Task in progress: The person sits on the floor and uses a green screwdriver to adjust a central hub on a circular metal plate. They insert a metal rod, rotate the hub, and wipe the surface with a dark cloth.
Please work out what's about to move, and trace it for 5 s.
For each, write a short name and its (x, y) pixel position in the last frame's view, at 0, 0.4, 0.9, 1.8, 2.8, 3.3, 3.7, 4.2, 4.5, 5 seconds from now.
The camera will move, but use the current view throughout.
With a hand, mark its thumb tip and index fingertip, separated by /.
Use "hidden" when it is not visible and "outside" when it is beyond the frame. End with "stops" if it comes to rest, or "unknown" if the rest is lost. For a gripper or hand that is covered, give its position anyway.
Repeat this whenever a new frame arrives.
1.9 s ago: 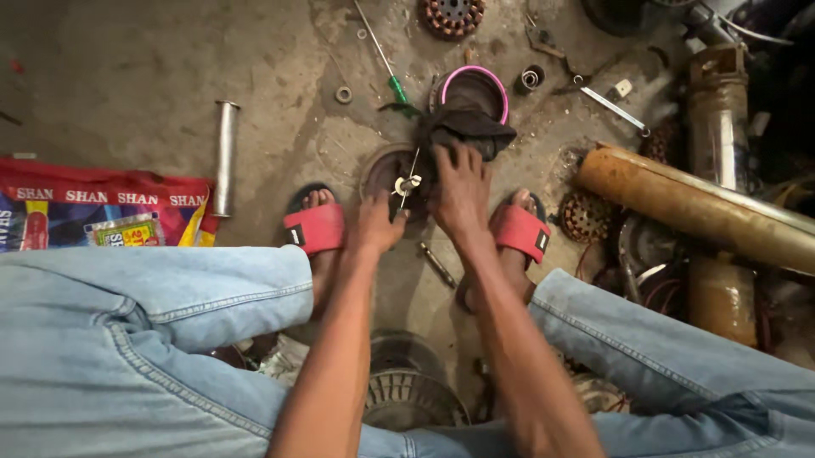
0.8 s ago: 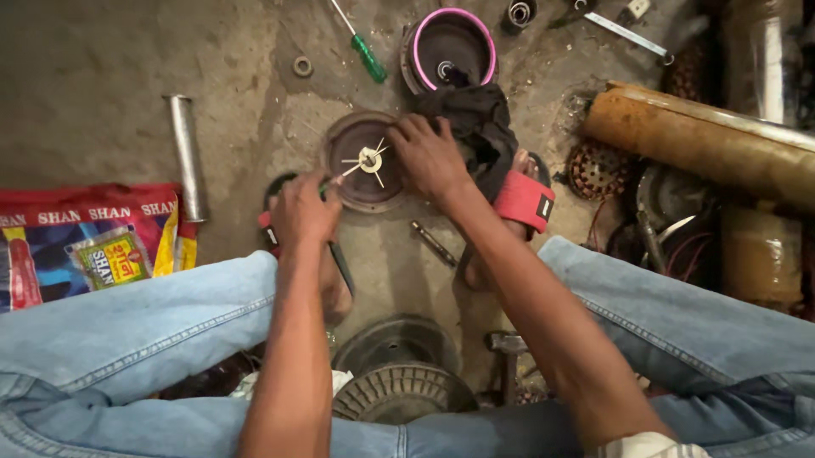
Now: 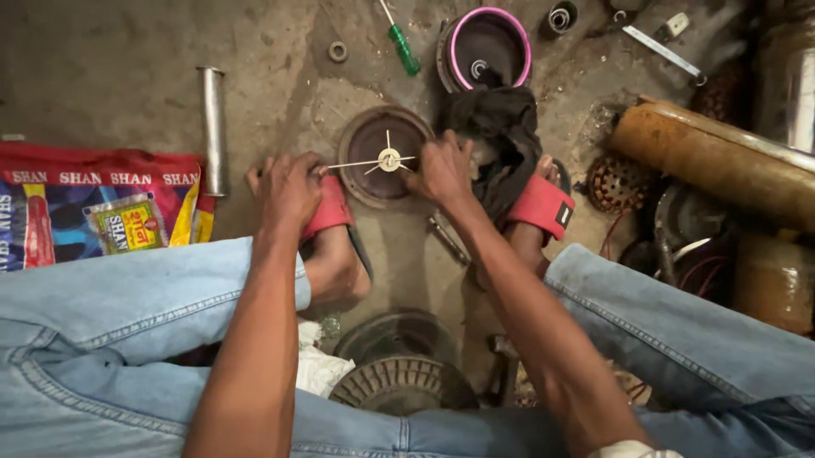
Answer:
long green-handled screwdriver: (341, 165) (358, 155) (357, 156) (347, 144) (342, 150) (352, 145) (358, 150) (356, 140) (343, 143) (214, 154)
circular metal plate with central hub: (387, 156) (389, 147) (389, 148) (367, 125) stops
left hand: (323, 168)/(320, 161) (328, 165)/(325, 159) (328, 167)/(322, 157) (324, 175)/(319, 172) (317, 168)/(313, 162) (330, 171)/(326, 172) (345, 174)/(337, 171) (348, 163)/(335, 154) (325, 172)/(313, 156) (207, 181)/(193, 165)
right hand: (401, 175)/(426, 159) (397, 182)/(413, 156) (414, 181)/(411, 157) (362, 163)/(374, 148) (369, 151)/(371, 130) (370, 142)/(383, 129) (370, 144)/(391, 131) (374, 138)/(387, 128) (378, 145)/(392, 133) (374, 135)/(390, 118)

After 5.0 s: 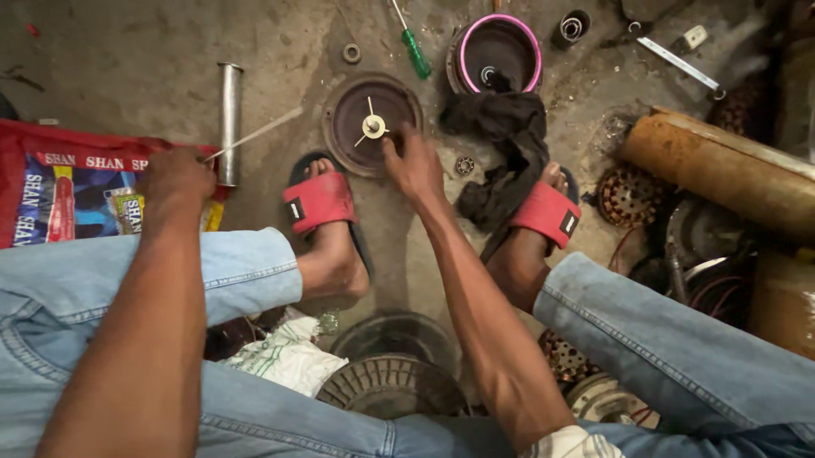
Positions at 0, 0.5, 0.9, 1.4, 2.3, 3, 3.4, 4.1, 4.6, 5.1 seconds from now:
long green-handled screwdriver: (229, 148) (298, 118) (298, 118) (298, 118) (298, 118) (295, 122) (282, 145) (322, 165) (321, 164) (316, 176)
left hand: (220, 173)/(210, 157) (375, 126)/(374, 82) (378, 131)/(383, 89) (378, 132)/(382, 90) (394, 126)/(393, 97) (284, 151)/(281, 123) (269, 164)/(275, 141) (313, 183)/(298, 169) (312, 192)/(298, 168) (308, 195)/(304, 172)
right hand: (383, 136)/(400, 121) (379, 136)/(370, 115) (381, 137)/(369, 112) (374, 133)/(375, 111) (411, 134)/(414, 121) (390, 142)/(390, 101) (391, 121)/(388, 103) (388, 114)/(391, 104) (389, 116)/(386, 102) (390, 115)/(393, 107)

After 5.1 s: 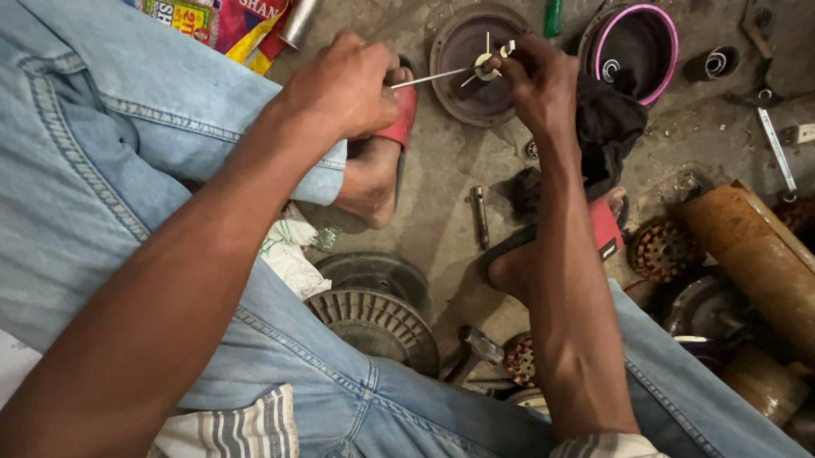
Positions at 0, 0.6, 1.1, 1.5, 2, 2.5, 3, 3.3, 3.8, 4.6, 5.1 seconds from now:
long green-handled screwdriver: (407, 84) (403, 80) (436, 78) (477, 86) (494, 90) (480, 86) (484, 91) (481, 95) (481, 96) (462, 104) (424, 98)
circular metal plate with central hub: (485, 65) (485, 66) (515, 77) (516, 79) (501, 94) (487, 90) (494, 89) (488, 93) (485, 95) (462, 109) (468, 108)
dark cloth: (602, 134) (602, 134) (602, 134) (602, 134) (602, 134) (612, 150) (518, 136) (511, 139) (502, 142) (489, 153) (486, 152)
left hand: (388, 99)/(392, 72) (368, 97)/(390, 59) (404, 84)/(421, 67) (441, 89)/(462, 69) (515, 117)/(488, 82) (496, 94)/(463, 93) (485, 96)/(491, 58) (484, 52)/(478, 18) (475, 57)/(470, 30) (462, 72)/(453, 40) (423, 99)/(405, 100)
right hand: (501, 59)/(507, 53) (500, 62)/(506, 49) (502, 97)/(510, 65) (520, 103)/(572, 83) (499, 138)/(511, 106) (536, 117)/(562, 107) (522, 133)/(544, 118) (492, 135)/(552, 99) (498, 137)/(551, 72) (474, 152)/(513, 88) (480, 147)/(514, 103)

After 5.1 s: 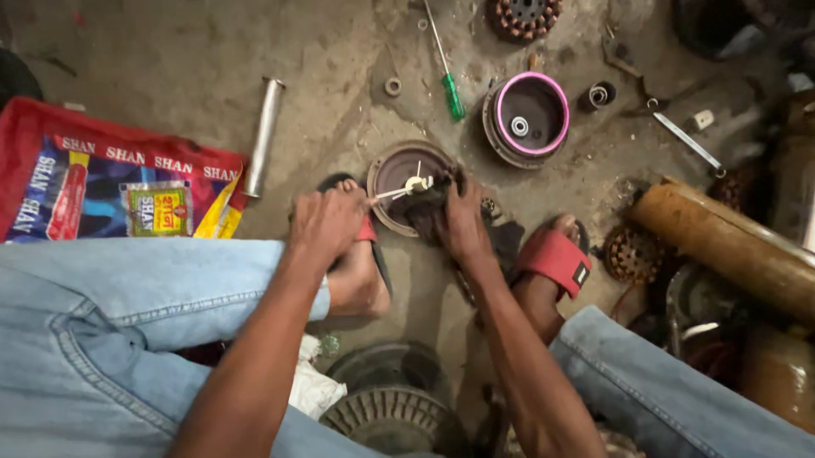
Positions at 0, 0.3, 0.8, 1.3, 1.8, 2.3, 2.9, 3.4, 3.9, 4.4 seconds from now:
long green-handled screwdriver: (372, 200) (378, 201) (382, 201) (400, 199) (406, 202) (413, 205) (411, 199) (415, 214) (414, 219) (395, 219)
circular metal plate with central hub: (415, 188) (413, 186) (414, 188) (422, 185) (423, 193) (427, 194) (419, 182) (425, 191) (416, 189) (396, 190)
dark cloth: (443, 220) (445, 211) (444, 215) (451, 217) (449, 220) (452, 227) (461, 225) (468, 231) stops
left hand: (372, 200)/(358, 204) (371, 204)/(359, 207) (376, 210)/(356, 204) (392, 203)/(382, 205) (398, 208)/(381, 220) (406, 213)/(388, 224) (392, 218)/(391, 237) (402, 237)/(400, 251) (413, 251)/(412, 258) (414, 252)/(419, 257)
right hand: (438, 215)/(452, 172) (439, 204)/(456, 163) (440, 206)/(462, 165) (447, 213)/(450, 201) (437, 216)/(450, 212) (436, 219)/(446, 210) (424, 213)/(441, 199) (438, 221)/(440, 196) (425, 211)/(433, 194) (401, 211)/(416, 198)

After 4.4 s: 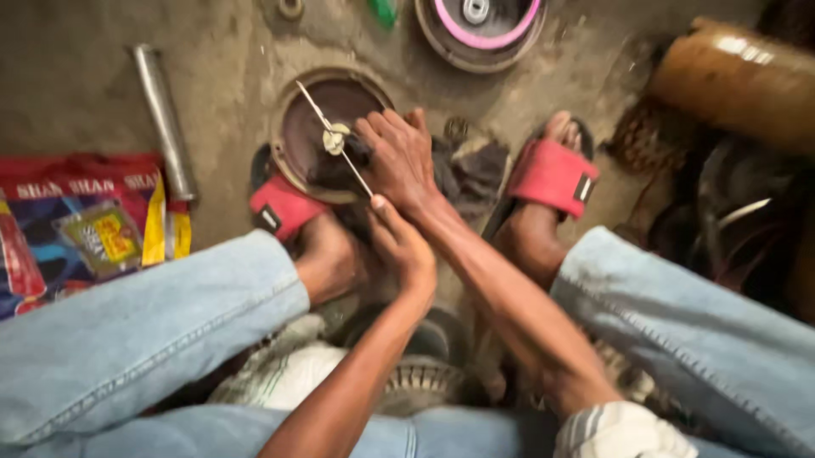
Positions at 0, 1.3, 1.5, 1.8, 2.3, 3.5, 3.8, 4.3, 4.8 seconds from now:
long green-handled screwdriver: (353, 167) (375, 141) (375, 141) (375, 141) (375, 141) (421, 109) (428, 109) stops
circular metal plate with central hub: (337, 136) (353, 107) (352, 109) (351, 107) (347, 111) (380, 107) (382, 105) (387, 100) (383, 95)
dark cloth: (439, 165) (426, 142) (433, 106) (396, 95) (380, 91) (409, 96) (411, 96) (418, 90) (408, 94)
left hand: (382, 202)/(395, 200) (339, 129)/(298, 86) (361, 134)/(287, 34) (359, 118)/(286, 14) (312, 62)/(346, 19) (362, 124)/(398, 34) (385, 143)/(375, 49) (390, 127)/(326, 45) (395, 97)/(350, 92)
right hand: (352, 159)/(363, 138) (424, 126)/(412, 81) (430, 86)/(445, 38) (389, 97)/(393, 57) (375, 85)/(379, 53) (439, 122)/(463, 99) (443, 117)/(472, 104) (446, 123)/(476, 127) (441, 121)/(469, 124)

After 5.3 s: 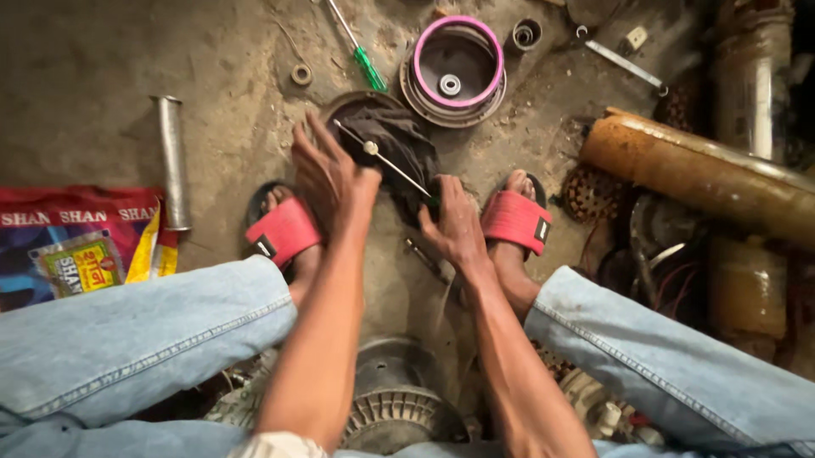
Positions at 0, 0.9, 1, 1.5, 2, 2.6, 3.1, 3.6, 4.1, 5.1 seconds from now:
long green-handled screwdriver: (396, 169) (406, 185) (411, 193) (422, 189) (429, 173) (429, 187) (424, 198) (431, 202) (406, 211) (345, 234)
circular metal plate with central hub: (367, 142) (372, 193) (376, 198) (377, 161) (386, 138) (406, 147) (410, 155) (423, 163) (385, 184) (333, 213)
dark cloth: (395, 150) (395, 186) (399, 188) (403, 159) (406, 153) (415, 169) (418, 178) (422, 185) (397, 255) (405, 212)
left hand: (373, 139)/(307, 95) (383, 205)/(302, 153) (385, 213)/(308, 158) (390, 197)/(318, 120) (391, 193)/(337, 102) (380, 168)/(377, 100) (381, 184)/(388, 112) (373, 156)/(400, 125) (367, 242)/(390, 207) (347, 203)/(366, 174)
right hand: (425, 207)/(437, 180) (509, 191)/(497, 189) (511, 197)/(496, 194) (514, 183)/(497, 184) (494, 146)/(490, 159) (473, 160)/(477, 166) (455, 174)/(461, 181) (466, 164)/(472, 167) (429, 130)/(422, 155) (265, 296)/(267, 270)

